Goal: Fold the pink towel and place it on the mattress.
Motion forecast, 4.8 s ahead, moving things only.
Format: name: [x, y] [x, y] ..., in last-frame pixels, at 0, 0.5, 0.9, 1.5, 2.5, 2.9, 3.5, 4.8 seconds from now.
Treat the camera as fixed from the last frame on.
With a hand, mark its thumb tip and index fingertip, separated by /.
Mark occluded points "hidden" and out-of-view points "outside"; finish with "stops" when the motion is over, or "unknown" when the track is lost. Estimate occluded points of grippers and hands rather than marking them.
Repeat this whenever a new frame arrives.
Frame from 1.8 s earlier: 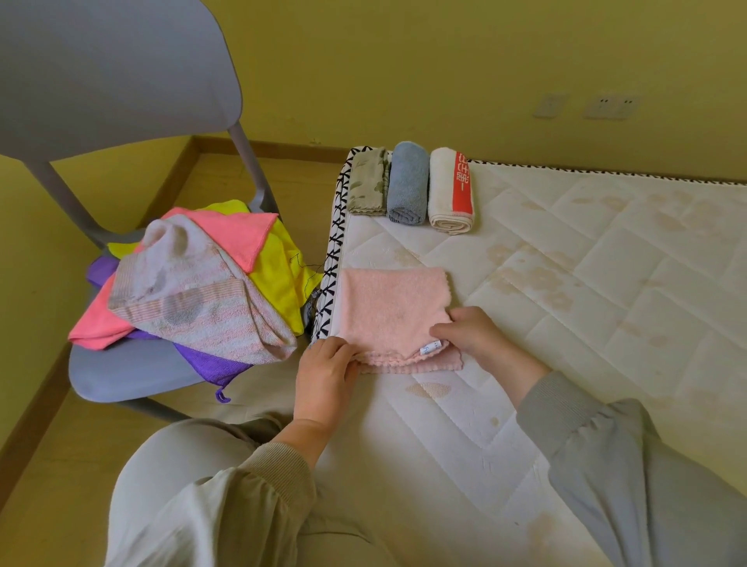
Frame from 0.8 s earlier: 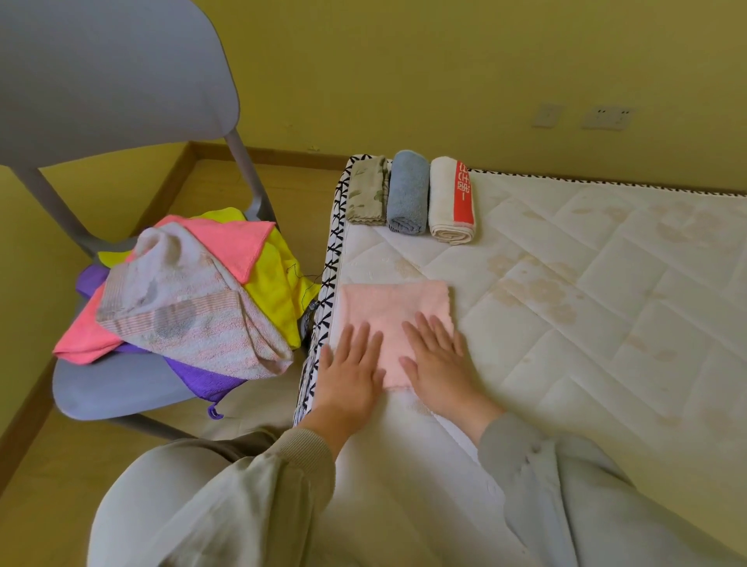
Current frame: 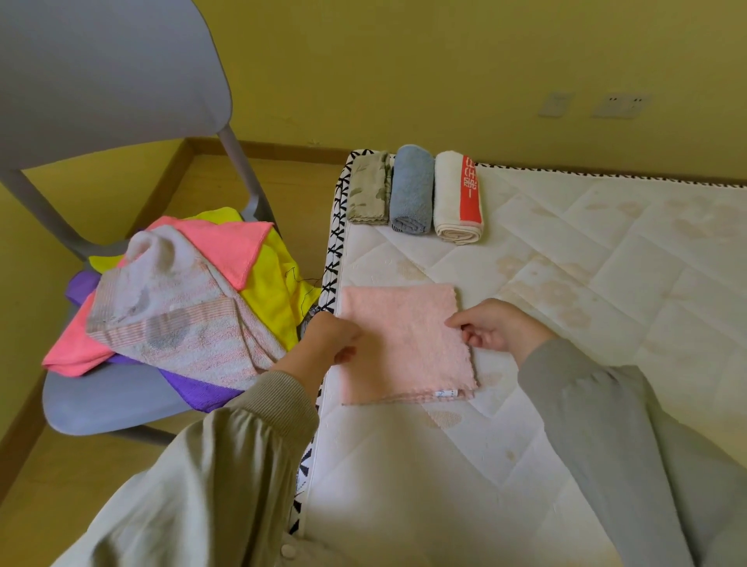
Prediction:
pale pink towel: [404, 343] [405, 342] [412, 363] [412, 371] [415, 374] [407, 370] [433, 355] [520, 207]
left hand: [358, 332]/[351, 334] [355, 339]/[352, 326] [345, 343]/[353, 345] [383, 393]/[381, 354] [385, 382]/[369, 337] [370, 365]/[335, 337] [384, 342]/[384, 338] [414, 283]/[409, 252]
right hand: [446, 330]/[452, 326] [443, 336]/[443, 323] [462, 318]/[443, 338] [461, 359]/[436, 340] [453, 373]/[453, 337] [450, 342]/[460, 323] [478, 344]/[467, 336] [505, 221]/[499, 220]

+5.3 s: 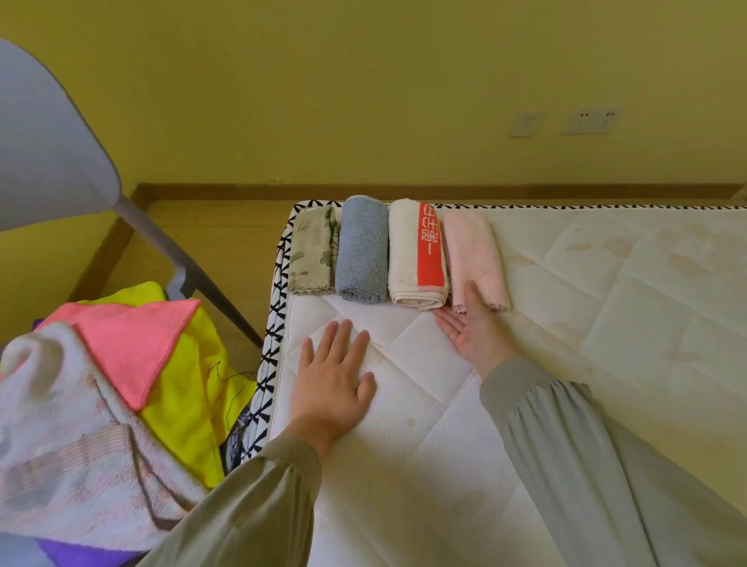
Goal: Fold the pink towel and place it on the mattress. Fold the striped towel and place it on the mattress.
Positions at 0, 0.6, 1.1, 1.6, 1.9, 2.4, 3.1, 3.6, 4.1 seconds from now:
pink and white striped towel: [79, 450] [79, 450] [76, 445] [31, 445] outside hidden hidden hidden hidden
left hand: [368, 367]/[362, 325] [333, 407]/[324, 355] [100, 447]/[89, 418] outside/[4, 444] outside unknown
right hand: [464, 278]/[446, 296] [402, 348]/[391, 357] [201, 384]/[209, 368] [58, 441]/[67, 452] outside unknown

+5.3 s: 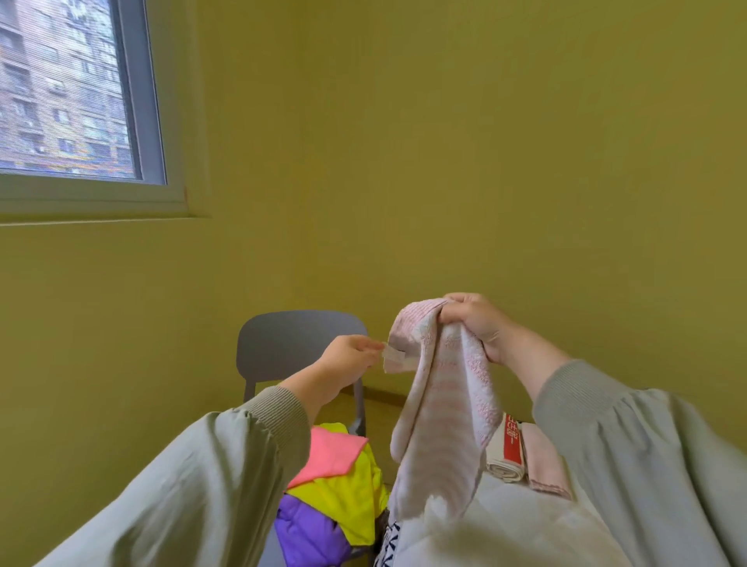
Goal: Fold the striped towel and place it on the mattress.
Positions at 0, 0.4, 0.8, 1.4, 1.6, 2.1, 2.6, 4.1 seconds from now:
pink and white striped towel: [444, 403] [437, 423] [431, 443] [424, 436] [423, 434] [413, 432] [441, 428] [454, 509]
left hand: [374, 351]/[383, 344] [380, 371]/[397, 367] [383, 383]/[406, 390] [395, 406]/[408, 391] [406, 404]/[405, 398] [351, 348]/[345, 356] [365, 346]/[377, 335] [390, 438]/[396, 438]
right hand: [436, 323]/[447, 315] [438, 328]/[446, 319] [433, 339]/[436, 334] [429, 338]/[427, 329] [427, 334]/[434, 328] [472, 348]/[484, 356] [505, 348]/[506, 344] [538, 435]/[533, 437]

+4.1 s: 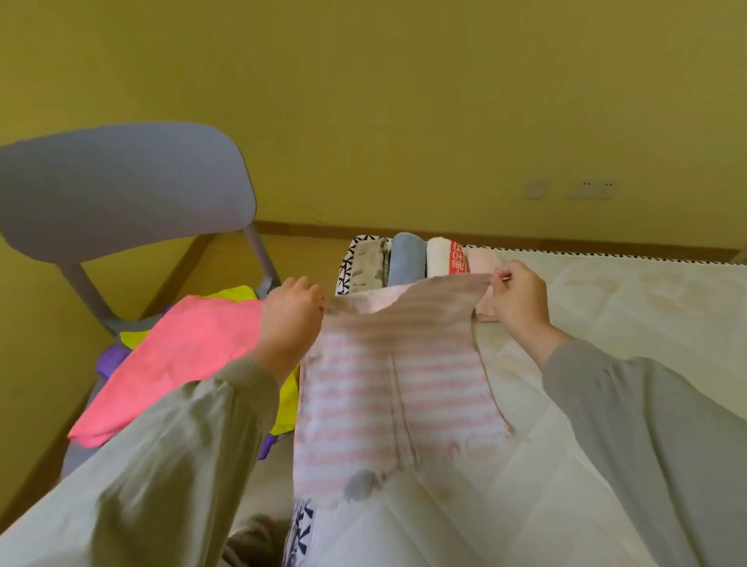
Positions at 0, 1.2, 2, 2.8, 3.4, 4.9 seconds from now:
pink and white striped towel: [394, 383] [395, 409] [394, 406] [392, 407] [394, 418] [412, 442]
left hand: [303, 313]/[309, 315] [312, 454]/[290, 443] [323, 450]/[331, 477] [323, 469]/[318, 457] [312, 477]/[306, 478] [372, 425]/[365, 387]
right hand: [500, 276]/[493, 278] [482, 457]/[474, 439] [415, 447]/[422, 438] [436, 455]/[425, 447] [458, 482]/[443, 471] [430, 403]/[431, 371]

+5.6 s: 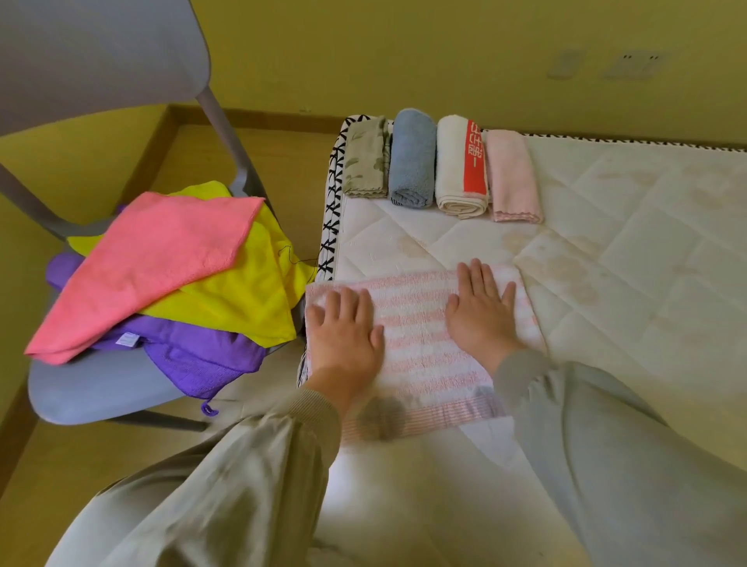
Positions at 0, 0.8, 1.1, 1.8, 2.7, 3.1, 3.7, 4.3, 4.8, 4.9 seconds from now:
pink and white striped towel: [418, 351] [418, 351] [422, 349] [400, 364] [360, 321] [488, 342] [407, 384] [405, 375] stops
left hand: [376, 321]/[358, 288] [365, 336]/[343, 294] [367, 332]/[344, 293] [413, 322]/[409, 314] [337, 218]/[291, 255] [339, 167]/[269, 219] [303, 260]/[306, 259] [333, 286]/[342, 286] [347, 310]/[310, 297] [343, 284]/[314, 267]
right hand: [457, 291]/[466, 260] [485, 295]/[515, 271] [500, 281]/[528, 266] [427, 270]/[403, 261] [456, 127]/[519, 165] outside/[720, 80] [473, 237]/[475, 257] [459, 251]/[450, 262] [453, 305]/[461, 286] [451, 281]/[456, 262]

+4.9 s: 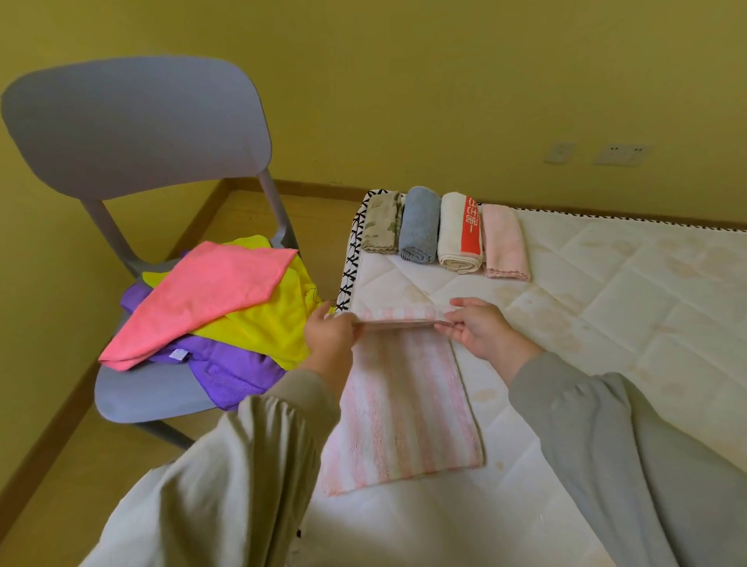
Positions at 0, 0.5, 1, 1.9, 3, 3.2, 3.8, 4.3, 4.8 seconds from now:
pink and white striped towel: [403, 397] [406, 326] [404, 345] [401, 348] [401, 348] [401, 348] [420, 342] [396, 344] [382, 310]
left hand: [355, 317]/[333, 303] [359, 277]/[361, 261] [378, 387]/[383, 375] [373, 342]/[375, 314] [384, 346]/[375, 315] [380, 349]/[369, 317] [395, 369]/[394, 335] [383, 380]/[391, 349] [384, 279]/[384, 247]
right hand: [445, 321]/[448, 305] [452, 270]/[446, 258] [479, 363]/[462, 352] [416, 354]/[418, 323] [431, 332]/[440, 306] [433, 329]/[460, 310] [471, 318]/[477, 316] [420, 318]/[413, 314] [404, 271]/[395, 268]

